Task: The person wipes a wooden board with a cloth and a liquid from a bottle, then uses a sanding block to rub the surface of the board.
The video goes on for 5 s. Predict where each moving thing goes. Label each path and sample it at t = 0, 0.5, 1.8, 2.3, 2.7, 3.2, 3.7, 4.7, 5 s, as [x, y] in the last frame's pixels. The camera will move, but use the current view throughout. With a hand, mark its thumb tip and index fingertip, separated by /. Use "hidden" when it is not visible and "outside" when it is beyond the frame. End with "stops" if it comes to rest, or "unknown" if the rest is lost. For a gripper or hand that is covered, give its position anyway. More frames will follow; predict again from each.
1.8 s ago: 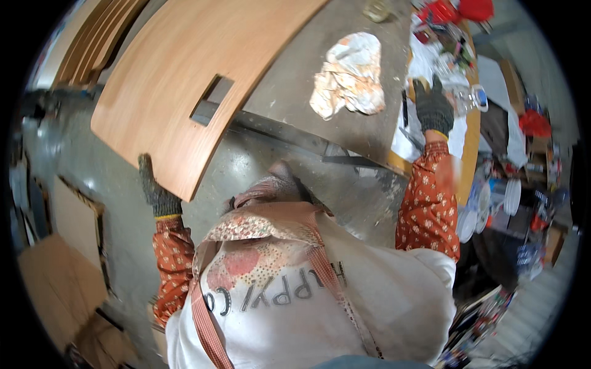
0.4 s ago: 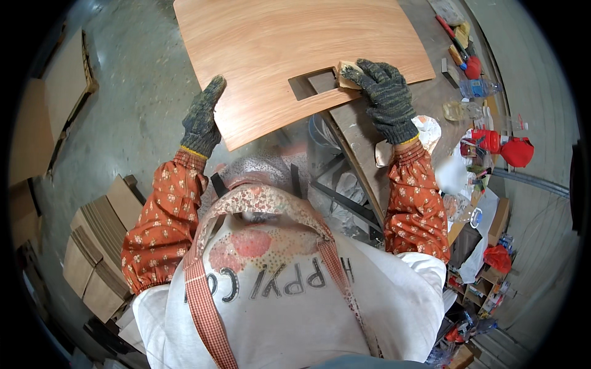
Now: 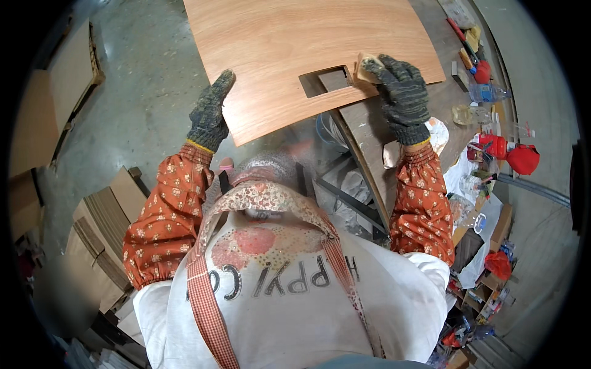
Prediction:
wooden board with rectangular cutout: [300, 37] [304, 39] [293, 64] [295, 61] [296, 58] [295, 63] [295, 63] [292, 37] [292, 37]
yellow sanding block: [368, 68] [330, 67] [282, 161] [279, 165] [261, 175] [269, 158] [265, 167] [241, 100] [249, 130]
left hand: [228, 76]/[234, 74] [232, 91]/[233, 73] [254, 96]/[261, 76] [249, 105]/[262, 80] [249, 102]/[257, 77] [259, 106]/[260, 76] [254, 109]/[263, 80] [156, 193]/[166, 194] [167, 190]/[175, 190]
right hand: [380, 87]/[364, 62] [328, 85]/[321, 71] [286, 179]/[295, 166] [279, 181]/[282, 170] [262, 186]/[268, 174] [269, 176]/[275, 162] [262, 188]/[265, 169] [250, 125]/[240, 100] [276, 130]/[238, 124]

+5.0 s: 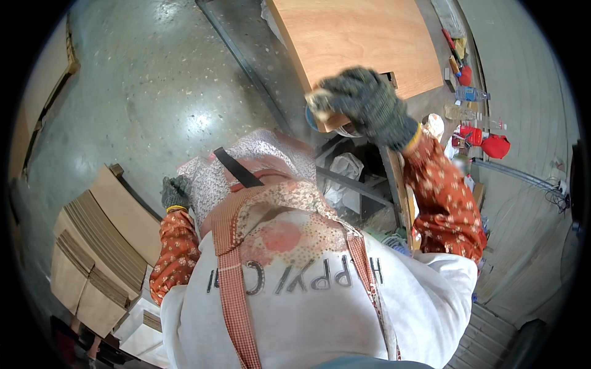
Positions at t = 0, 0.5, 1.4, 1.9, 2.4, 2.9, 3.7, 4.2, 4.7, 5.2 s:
wooden board with rectangular cutout: [356, 37] [356, 37] [356, 37] [356, 37] [356, 37] [356, 37] [369, 45] [400, 52] [412, 46] [378, 42]
yellow sanding block: [319, 103] [313, 77] [355, 185] [368, 157] [439, 135] [465, 146] [448, 139] [446, 122] [479, 132] [471, 153]
left hand: [163, 178]/[173, 177] [173, 204]/[180, 201] [160, 133]/[168, 134] [185, 137]/[193, 137] [172, 113]/[180, 105] [289, 160]/[287, 145] [331, 116]/[336, 103] [350, 115]/[371, 91] [352, 97]/[376, 74] [312, 116]/[322, 98]
right hand: [343, 106]/[315, 95] [339, 71]/[310, 66] [361, 199]/[361, 182] [376, 161]/[373, 150] [423, 144]/[433, 130] [457, 152]/[468, 145] [438, 146]/[446, 137] [433, 135]/[442, 124] [465, 138]/[476, 135] [452, 151]/[469, 151]

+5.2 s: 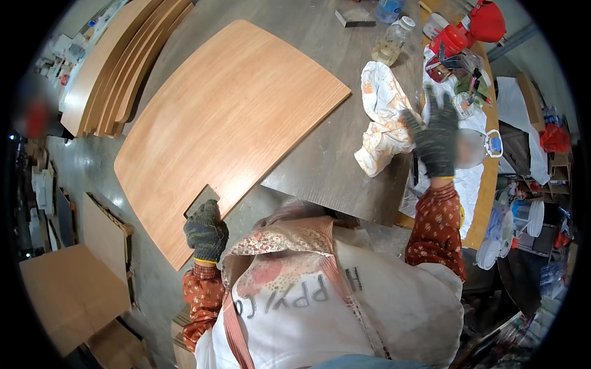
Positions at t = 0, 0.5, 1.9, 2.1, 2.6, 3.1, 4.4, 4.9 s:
wooden board with rectangular cutout: [220, 125] [218, 122] [205, 132] [205, 132] [208, 131] [215, 130] [209, 121] [213, 120]
yellow sanding block: [412, 93] [439, 115] stops
stained white cloth: [385, 120] [246, 149] [294, 70] [205, 185] [206, 154] [193, 200] [179, 248] [168, 239]
clear bottle of yellowish liquid: [392, 42] [392, 42] [392, 42] [392, 42] [392, 42] [392, 42] [392, 42] [377, 40]
left hand: [216, 221]/[213, 206] [220, 216]/[215, 198] [231, 206]/[209, 187] [244, 207]/[205, 191] [264, 153]/[251, 144] [215, 192]/[205, 185] [184, 243]/[177, 250] [170, 251]/[162, 227]
right hand: [405, 114]/[426, 89] [270, 159]/[264, 142] [306, 57]/[315, 45] [240, 171]/[232, 155] [254, 92]/[246, 76] [257, 97]/[249, 80] [262, 92]/[256, 82] [366, 60]/[381, 50]

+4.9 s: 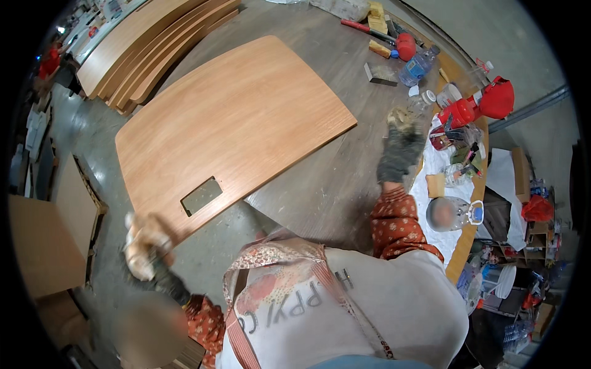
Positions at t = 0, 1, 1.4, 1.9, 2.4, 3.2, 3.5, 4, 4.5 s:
stained white cloth: [146, 242] [232, 176] [229, 155] [203, 170] [253, 151] [169, 225] [168, 233] [151, 248] [163, 211]
plastic water bottle with blue label: [417, 66] [417, 66] [434, 52] [382, 58] [330, 107] [400, 92] stops
clear bottle of yellowish liquid: [408, 113] [439, 112] [438, 111] [437, 111] [437, 111] [437, 111] [437, 111] [437, 111] hidden
left hand: [142, 250]/[140, 222] [247, 193]/[229, 168] [256, 187]/[246, 164] [217, 186]/[206, 166] [283, 169]/[271, 165] [180, 218]/[156, 215] [168, 228]/[161, 229] [151, 245]/[143, 246] [173, 257]/[156, 248]
right hand: [390, 127]/[407, 122] [426, 108]/[452, 111] [360, 95]/[377, 69] [371, 69]/[383, 50] [309, 144]/[285, 131] [386, 93]/[406, 85] [389, 103]/[409, 95] [184, 218]/[162, 196] [166, 214]/[157, 210]

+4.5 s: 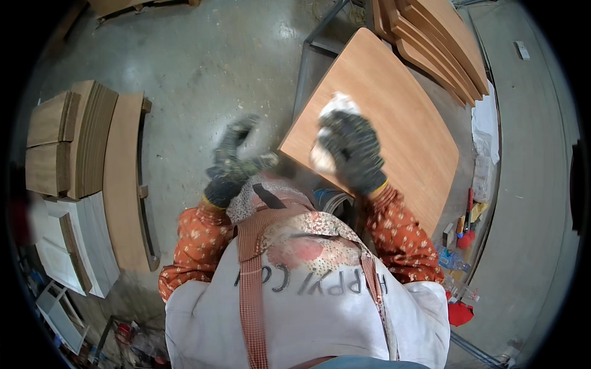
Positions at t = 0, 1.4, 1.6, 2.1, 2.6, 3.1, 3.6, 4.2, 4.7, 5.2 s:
wooden board with rectangular cutout: [383, 129] [395, 146] [390, 141] [382, 144] [390, 121] [392, 110] [404, 123] [389, 114] [389, 138] [362, 136]
stained white cloth: [331, 129] [314, 99] [352, 31] [336, 59] [257, 149] [280, 152] [277, 127] [291, 143] [298, 118] [365, 172]
left hand: [276, 157]/[269, 126] [331, 182]/[335, 177] [332, 183]/[332, 173] [327, 171]/[327, 160] [324, 166]/[329, 154] [322, 157]/[324, 135] [331, 158]/[327, 129] [325, 169]/[332, 151] [288, 134]/[290, 116] [285, 129]/[293, 122]
right hand: [329, 135]/[327, 120] [325, 105]/[316, 94] [345, 30]/[350, 26] [345, 58]/[337, 45] [279, 154]/[265, 138] [277, 141]/[283, 134] [277, 124]/[270, 116] [286, 126]/[283, 116] [313, 158]/[313, 142] [346, 202]/[357, 192]

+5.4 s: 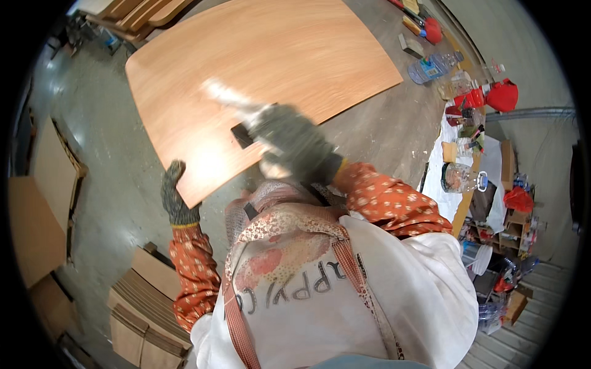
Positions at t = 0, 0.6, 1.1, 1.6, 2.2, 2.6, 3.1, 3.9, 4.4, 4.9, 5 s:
wooden board with rectangular cutout: [254, 78] [247, 75] [251, 55] [214, 8] [281, 79] [260, 88] [255, 92] [245, 85] [259, 86] [263, 82] [260, 81]
stained white cloth: [245, 111] [331, 74] [364, 40] [392, 38] [388, 117] [421, 84] [357, 65] [367, 36] [160, 113] [440, 85] [441, 103]
left hand: [176, 171]/[178, 162] [164, 177]/[169, 170] [124, 124]/[131, 111] [42, 183]/[35, 169] [137, 186]/[127, 167] [158, 195]/[143, 182] [152, 212]/[150, 199] [176, 185]/[162, 166] [172, 190]/[165, 176] [161, 165]/[163, 146] [160, 170]/[159, 146]
right hand: [275, 152]/[267, 132] [331, 104]/[336, 81] [356, 61]/[365, 47] [399, 30]/[396, 18] [389, 102]/[389, 98] [419, 84]/[425, 78] [358, 83]/[354, 73] [374, 43]/[375, 32] [197, 127]/[177, 106] [401, 113]/[421, 84] [359, 131]/[353, 106]

